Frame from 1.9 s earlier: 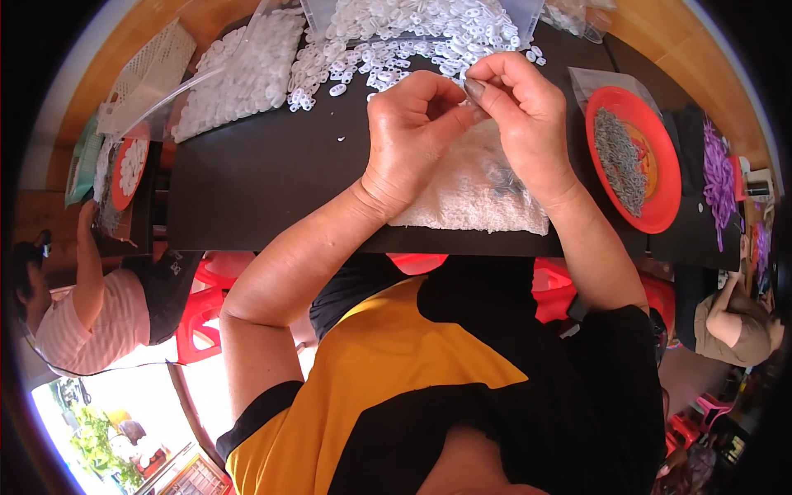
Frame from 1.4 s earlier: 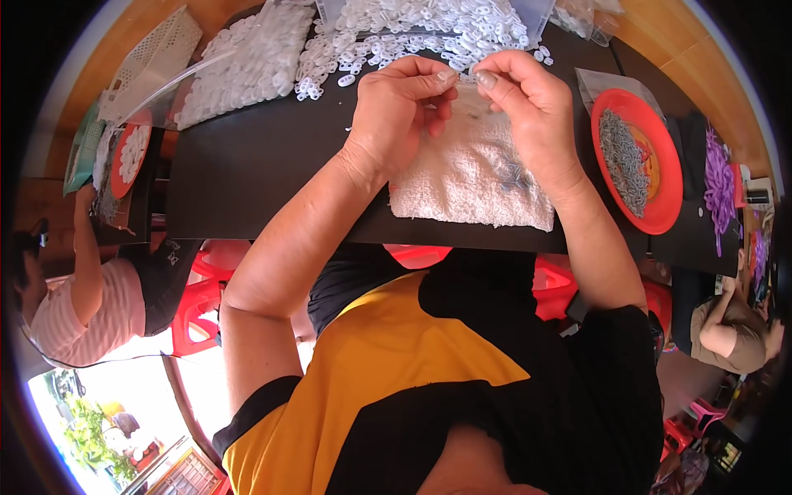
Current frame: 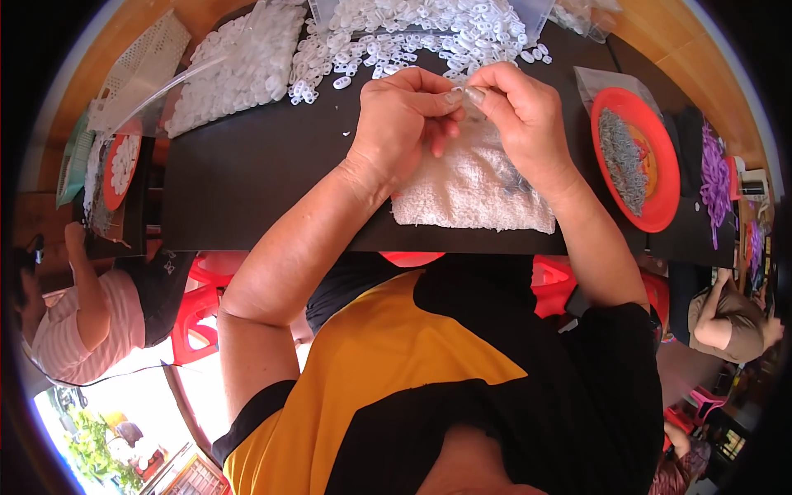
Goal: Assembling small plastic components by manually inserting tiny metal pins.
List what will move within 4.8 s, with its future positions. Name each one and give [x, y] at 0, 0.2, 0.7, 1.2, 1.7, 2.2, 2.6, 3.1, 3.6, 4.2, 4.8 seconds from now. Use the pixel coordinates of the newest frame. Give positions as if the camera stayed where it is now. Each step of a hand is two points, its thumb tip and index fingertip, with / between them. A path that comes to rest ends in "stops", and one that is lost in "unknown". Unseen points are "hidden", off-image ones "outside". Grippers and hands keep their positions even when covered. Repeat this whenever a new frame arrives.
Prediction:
white oval plastic base piece: [460, 90] [460, 91] [471, 84] [505, 58] [511, 51] [477, 79] [470, 81] [471, 77] [470, 82] [459, 81] [466, 85]
left hand: [454, 94]/[454, 96] [453, 93]/[452, 94] [454, 88]/[461, 93] [465, 110]/[467, 103] [479, 84]/[479, 82] [474, 87]/[472, 83] [468, 88]/[462, 67] [459, 81]/[457, 77] [460, 81]/[460, 78] [454, 82]/[453, 81] [460, 87]/[458, 86]
right hand: [483, 93]/[474, 86] [480, 94]/[470, 89] [496, 85]/[485, 76] [517, 59]/[508, 52] [522, 59]/[515, 54] [490, 74]/[478, 77] [481, 78]/[476, 78] [487, 77]/[482, 73] [484, 82]/[479, 76] [474, 87]/[467, 85] [487, 92]/[478, 82]

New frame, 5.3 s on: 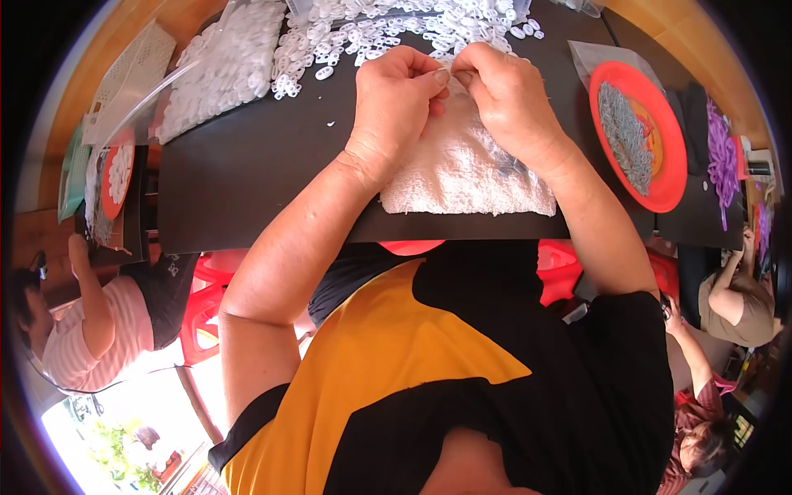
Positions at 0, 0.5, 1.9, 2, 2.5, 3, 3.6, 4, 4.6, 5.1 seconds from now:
white oval plastic base piece: [448, 73] [444, 80] [454, 64] [455, 63] [438, 52] [419, 40] [428, 49] [448, 56] [452, 62] [457, 81]
white oval plastic cover piece: hidden hidden [336, 8] outside [430, 4] [451, 29] [438, 45] [449, 45] [451, 50] [455, 74]
left hand: [446, 75]/[443, 76] [442, 76]/[440, 79] [456, 72]/[456, 70] [456, 62]/[455, 62] [379, 33]/[397, 33] [406, 41]/[407, 43] [421, 48]/[420, 51] [450, 55]/[445, 37] [464, 70]/[449, 42] [483, 97]/[462, 66]
right hand: [472, 80]/[461, 71] [465, 81]/[454, 77] [347, 16]/[346, 11] outside [391, 96]/[390, 88] [453, 30]/[451, 39] [443, 43]/[444, 52] [462, 41]/[467, 56] [462, 41]/[471, 66] [468, 63]/[463, 85]

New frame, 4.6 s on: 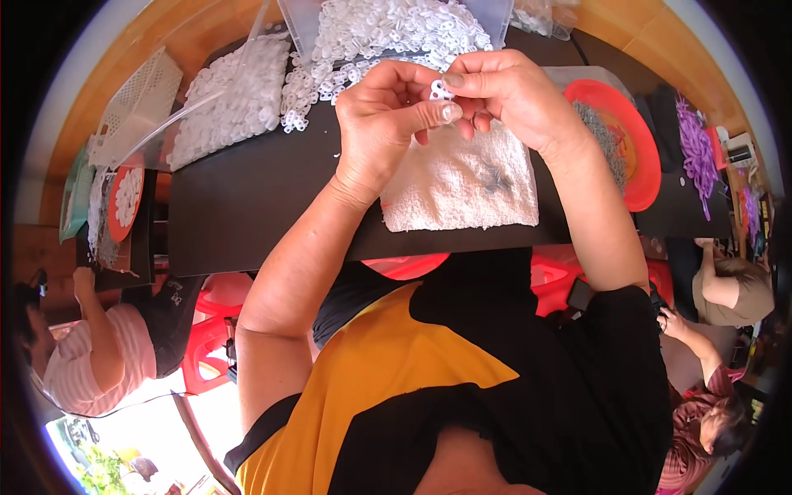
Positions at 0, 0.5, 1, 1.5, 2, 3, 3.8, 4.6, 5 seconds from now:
white oval plastic base piece: [441, 99] [445, 116] [442, 114] [381, 78] hidden hidden hidden hidden hidden
white oval plastic cover piece: [439, 89] [444, 110] [441, 109] [380, 75] hidden hidden hidden hidden hidden
tiny metal pin: hidden hidden hidden hidden hidden [442, 99] [427, 107] [418, 101] [431, 87]
white oval plastic base piece: hidden hidden hidden hidden hidden hidden hidden [355, 103] [430, 100]
left hand: [451, 105]/[437, 82] [467, 128]/[449, 103] [461, 120]/[444, 105] [392, 77]/[380, 68] [217, 41]/[210, 34] [427, 89]/[431, 98] [364, 114]/[362, 105] [359, 103]/[354, 102] [429, 103]/[421, 90]
right hand: [448, 81]/[456, 101] [454, 99]/[450, 118] [455, 99]/[444, 115] [451, 93]/[458, 108] [459, 118]/[452, 117] [453, 99]/[445, 88] [438, 109]/[433, 108] [435, 103]/[431, 104] [442, 86]/[436, 90]

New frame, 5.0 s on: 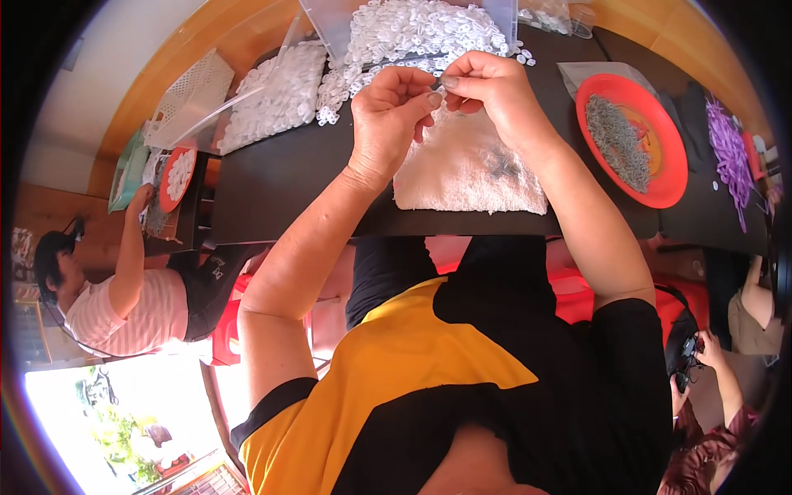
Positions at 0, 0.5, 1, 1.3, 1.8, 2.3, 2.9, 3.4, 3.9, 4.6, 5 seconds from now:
white oval plastic base piece: [438, 93] [448, 96] [442, 92] [441, 91] [443, 93] [437, 96] [446, 98] [444, 105] stops
left hand: [437, 95]/[431, 84] [453, 97]/[447, 90] [433, 90]/[437, 91] [430, 91]/[434, 91] [435, 93]/[438, 95] [432, 98]/[434, 100] [439, 101]/[439, 101] [438, 104]/[438, 104] [438, 107]/[436, 106] [437, 101]/[437, 103] [437, 106]/[437, 111]
right hand: [449, 80]/[445, 84] [453, 83]/[451, 83] [452, 90]/[450, 87] [453, 89]/[451, 86] [454, 91]/[450, 87] [445, 97]/[441, 95] [461, 95]/[453, 90] [461, 103]/[453, 96] stops

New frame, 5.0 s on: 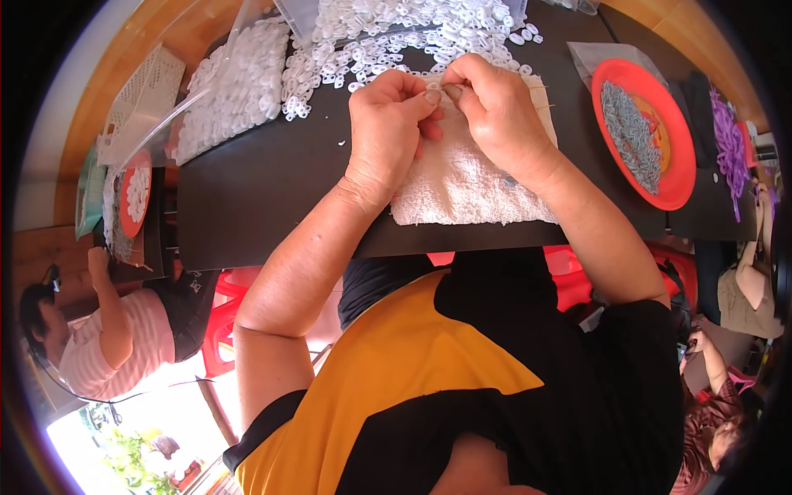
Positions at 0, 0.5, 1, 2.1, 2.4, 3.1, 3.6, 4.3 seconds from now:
white oval plastic base piece: [437, 90] [436, 93] [450, 82] [397, 51] [382, 43] [397, 51] [416, 59] [424, 72]
white oval plastic cover piece: hidden hidden hidden [437, 30] [427, 55] [402, 117] [445, 48] [433, 59]
left hand: [435, 92]/[433, 98] [436, 95]/[435, 99] [452, 89]/[449, 97] [415, 56]/[422, 63] [377, 44]/[394, 48] [389, 50]/[407, 55] [416, 61]/[417, 60] [424, 72]/[420, 64]
right hand: [462, 89]/[453, 82] [460, 93]/[448, 88] [467, 79]/[453, 67] [436, 34]/[431, 26] [408, 99]/[393, 92] [406, 119]/[413, 111] [459, 44]/[444, 37] [446, 57]/[433, 48]

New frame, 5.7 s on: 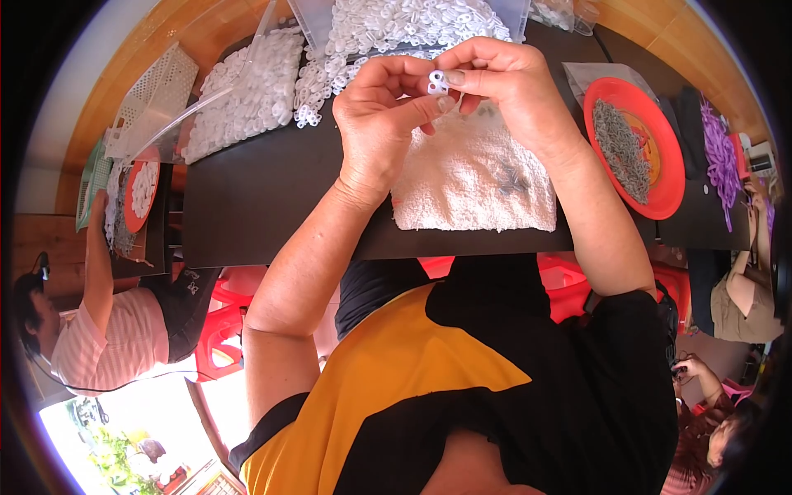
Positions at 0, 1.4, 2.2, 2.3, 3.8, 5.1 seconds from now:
white oval plastic base piece: [439, 92] [434, 87] [430, 87] [431, 89] [428, 95] [416, 65]
white oval plastic cover piece: [438, 80] [448, 76] [438, 89] [439, 91] [436, 107] [436, 107]
left hand: [447, 99]/[429, 70] [434, 89]/[433, 90] [427, 85]/[431, 91] [428, 87]/[431, 92] [428, 95]/[430, 101] [391, 73]/[392, 76]
right hand: [453, 75]/[439, 69] [470, 74]/[447, 55] [451, 85]/[446, 83] [452, 87]/[446, 85] [455, 96]/[440, 90] [500, 465]/[508, 437]

